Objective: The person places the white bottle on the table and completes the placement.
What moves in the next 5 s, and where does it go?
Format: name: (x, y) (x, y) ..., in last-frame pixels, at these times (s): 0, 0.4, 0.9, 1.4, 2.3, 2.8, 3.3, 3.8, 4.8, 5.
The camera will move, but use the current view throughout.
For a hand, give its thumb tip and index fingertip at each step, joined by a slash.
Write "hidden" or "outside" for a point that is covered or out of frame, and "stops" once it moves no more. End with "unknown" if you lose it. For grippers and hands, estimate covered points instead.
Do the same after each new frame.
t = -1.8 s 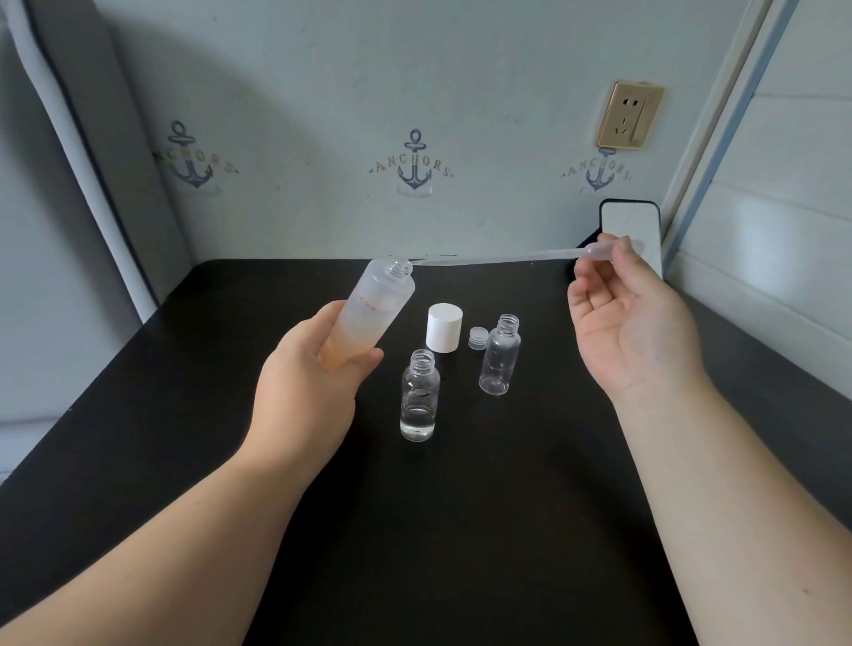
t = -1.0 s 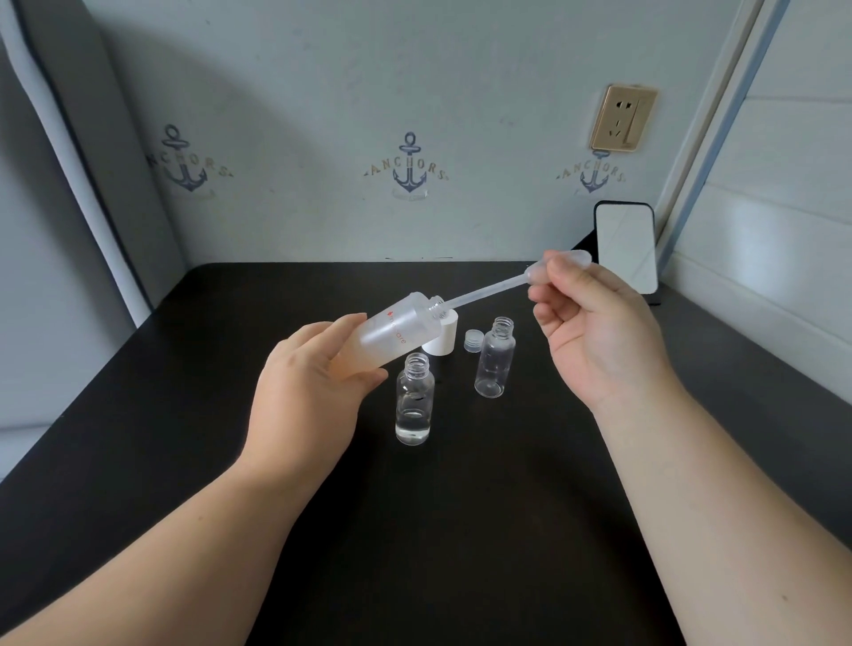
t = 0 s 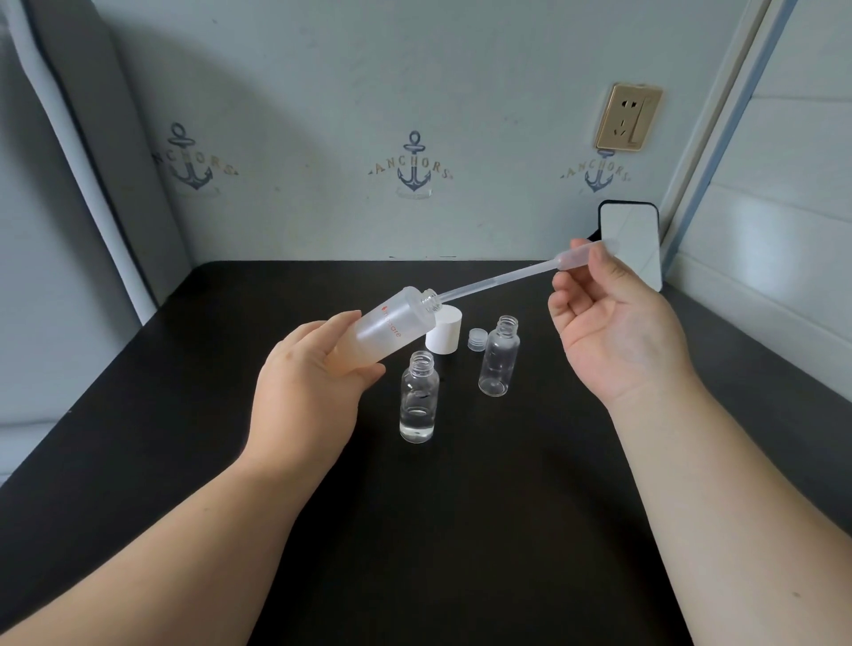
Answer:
tall frosted white and orange bottle: (378, 332) (365, 318) (335, 318) stops
translucent plastic pipette: (514, 276) (526, 264) (529, 295) stops
left hand: (370, 359)/(355, 307) (365, 348)/(358, 306) (361, 334)/(330, 308) (341, 339)/(346, 325) (435, 409)/(436, 376) (438, 407)/(441, 369) (438, 407)/(440, 370) (433, 403)/(427, 384) (314, 323)/(288, 300) (350, 330)/(292, 289)
right hand: (584, 248)/(571, 248) (611, 251)/(598, 258) (603, 258)/(586, 262) (596, 258)/(580, 262) (597, 253)/(583, 257) (590, 256)/(584, 254) (590, 257)/(584, 250) (594, 256)/(582, 250) (598, 254)/(580, 259) (596, 257)/(577, 263)

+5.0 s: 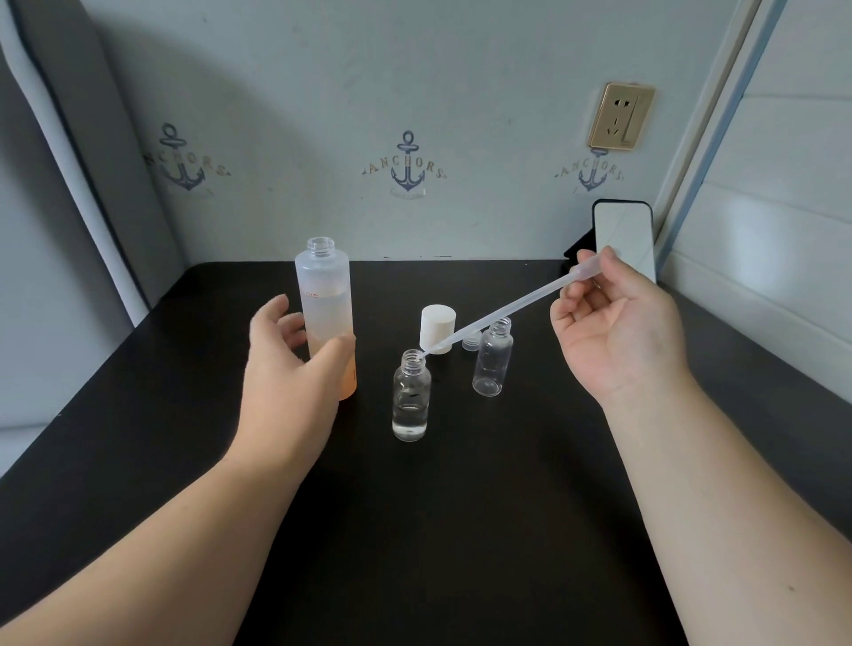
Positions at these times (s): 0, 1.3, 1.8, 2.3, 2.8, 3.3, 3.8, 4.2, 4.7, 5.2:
tall frosted white and orange bottle: (328, 317) (361, 321) (371, 331) (377, 336) (373, 334) (364, 325) (337, 316) stops
translucent plastic pipette: (522, 301) (521, 262) (508, 276) (468, 300) (487, 287) (518, 266) (520, 294) stops
left hand: (343, 332)/(284, 290) (359, 351)/(351, 307) (363, 362)/(352, 311) (364, 365)/(352, 308) (363, 364)/(354, 311) (356, 354)/(344, 309) (359, 341)/(328, 313) (373, 345)/(333, 310) (393, 363)/(397, 366) (427, 414)/(425, 386)
right hand: (588, 256)/(570, 263) (598, 250)/(589, 251) (571, 252)/(570, 252) (525, 274)/(520, 267) (550, 259)/(540, 260) (595, 247)/(584, 250) (594, 258)/(577, 256) (592, 256)/(580, 254) stops

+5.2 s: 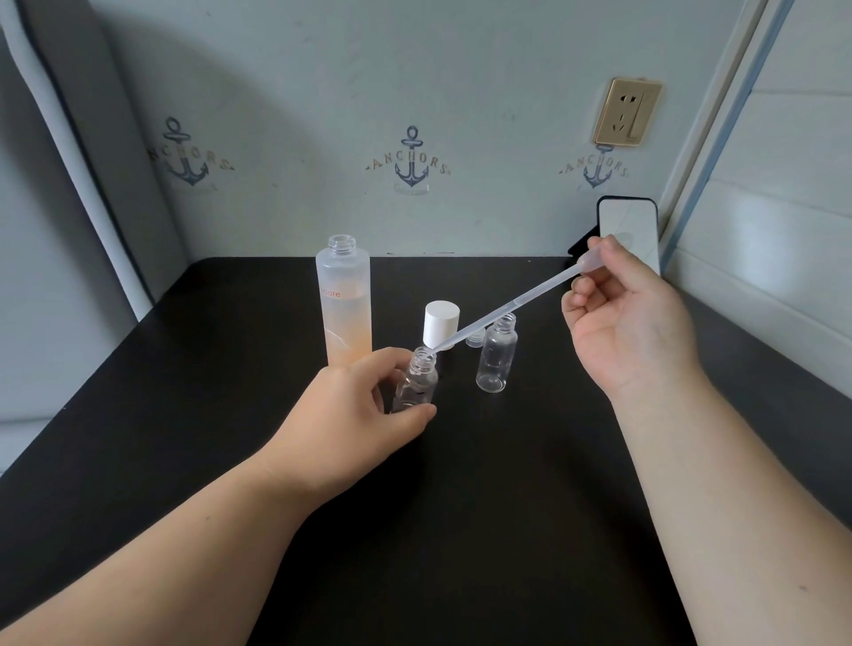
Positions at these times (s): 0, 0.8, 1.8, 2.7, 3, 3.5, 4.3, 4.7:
tall frosted white and orange bottle: (346, 314) (346, 314) (346, 314) (372, 314) (367, 319) (381, 331) (382, 332) (380, 321)
translucent plastic pipette: (530, 294) (532, 299) (515, 273) (526, 252) (529, 260) (491, 288) (499, 277) (521, 260)
left hand: (431, 410)/(429, 381) (435, 411)/(436, 380) (340, 323)/(316, 302) (381, 350)/(377, 307) (368, 348)/(355, 299) (370, 361)/(358, 305) (372, 360)/(353, 302) (369, 351)/(352, 300)
right hand: (593, 247)/(586, 251) (590, 249)/(591, 245) (595, 248)/(587, 253) (610, 240)/(600, 241) (602, 248)/(604, 247) (550, 261)/(556, 265) (565, 246)/(558, 243) (606, 239)/(598, 240)

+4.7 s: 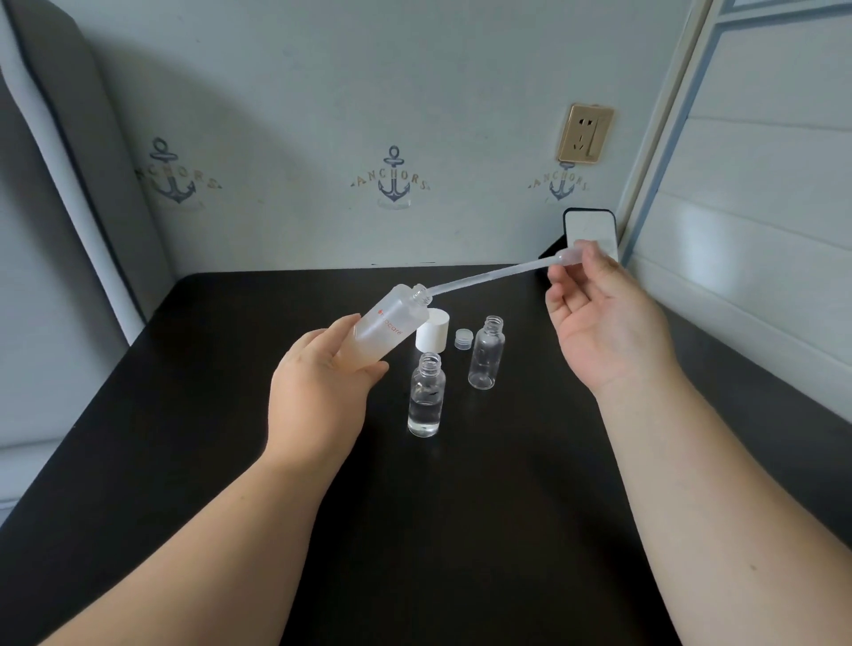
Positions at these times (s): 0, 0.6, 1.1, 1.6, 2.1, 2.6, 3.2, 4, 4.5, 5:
tall frosted white and orange bottle: (381, 329) (371, 320) (346, 323) (354, 323) (354, 323) (354, 323) (354, 323) (354, 323) (371, 323) (375, 327)
translucent plastic pipette: (507, 270) (527, 279) (524, 309) (527, 314) (527, 318) (523, 321) (528, 317) (506, 304) (503, 278) (517, 284)
left hand: (373, 357)/(355, 310) (370, 351)/(358, 316) (371, 338)/(341, 319) (401, 364)/(400, 349) (440, 406)/(449, 376) (432, 410)/(443, 380) (437, 406)/(433, 377) (367, 338)/(314, 298) (379, 352)/(369, 322) (370, 356)/(355, 309)
right hand: (578, 251)/(572, 251) (598, 274)/(599, 280) (591, 284)/(589, 286) (589, 283)/(588, 286) (585, 283)/(582, 285) (580, 286)/(582, 288) (588, 286)/(585, 284) (578, 287)/(570, 287) (583, 283)/(571, 283) (588, 284)/(581, 284)

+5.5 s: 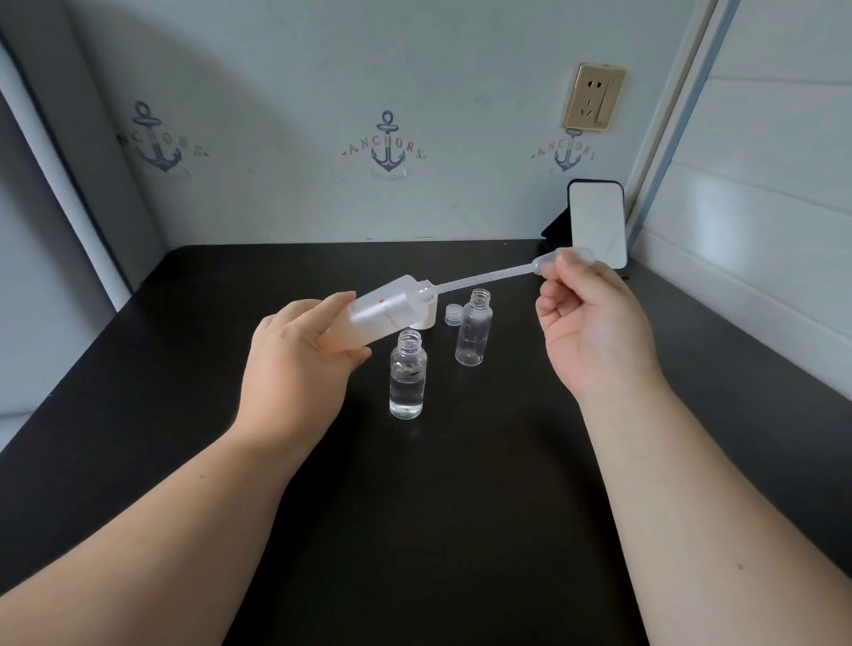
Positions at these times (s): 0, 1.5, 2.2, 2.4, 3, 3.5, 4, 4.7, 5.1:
tall frosted white and orange bottle: (373, 316) (350, 295) (332, 300) stops
translucent plastic pipette: (489, 277) (513, 274) (515, 298) (514, 297) (516, 294) (517, 298) (517, 297) (515, 291) (510, 280)
left hand: (358, 348)/(347, 289) (364, 329)/(356, 296) (351, 312)/(309, 281) (310, 314)/(306, 288) (432, 389)/(421, 363) (423, 388)/(432, 352) (421, 386)/(428, 348) (420, 385)/(413, 369) (399, 341)/(400, 339)
right hand: (552, 259)/(556, 262) (588, 262)/(580, 262) (578, 263)/(572, 266) (578, 262)/(575, 263) (579, 259)/(570, 260) (576, 256)/(575, 258) (574, 259)/(572, 259) (578, 257)/(575, 255) (581, 260)/(571, 260)

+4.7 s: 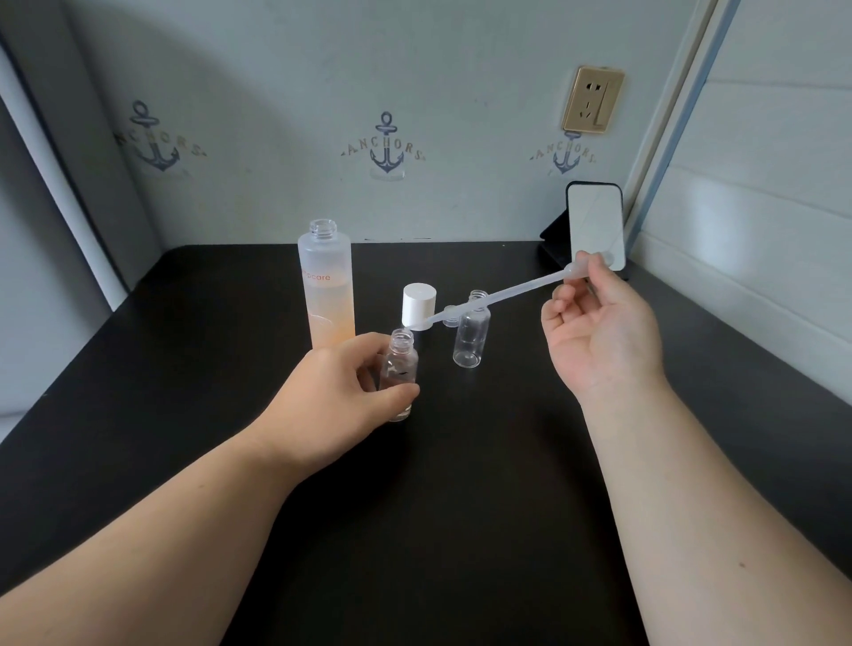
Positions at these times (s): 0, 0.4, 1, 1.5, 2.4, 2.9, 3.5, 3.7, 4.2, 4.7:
tall frosted white and orange bottle: (328, 298) (328, 298) (328, 299) (351, 297) (369, 317) (380, 326) (369, 316) (362, 306) (334, 300) (334, 300)
translucent plastic pipette: (513, 292) (508, 281) (511, 285) (500, 255) (498, 278) (459, 296) (505, 275) (516, 269) (517, 291) (511, 295)
left hand: (416, 386)/(410, 370) (395, 342)/(397, 340) (354, 315)/(317, 296) (364, 330)/(348, 304) (351, 348)/(342, 298) (364, 353)/(352, 299) (355, 346)/(342, 295) (353, 337)/(341, 292) (358, 320)/(330, 306) (311, 318)/(296, 277)
right hand: (576, 259)/(573, 256) (579, 261)/(569, 262) (575, 261)/(565, 267) (580, 256)/(567, 259) (562, 260)/(568, 262) (516, 272)/(510, 267) (576, 257)/(566, 258) (587, 262)/(578, 263) (581, 265)/(578, 265) (574, 261)/(570, 264)

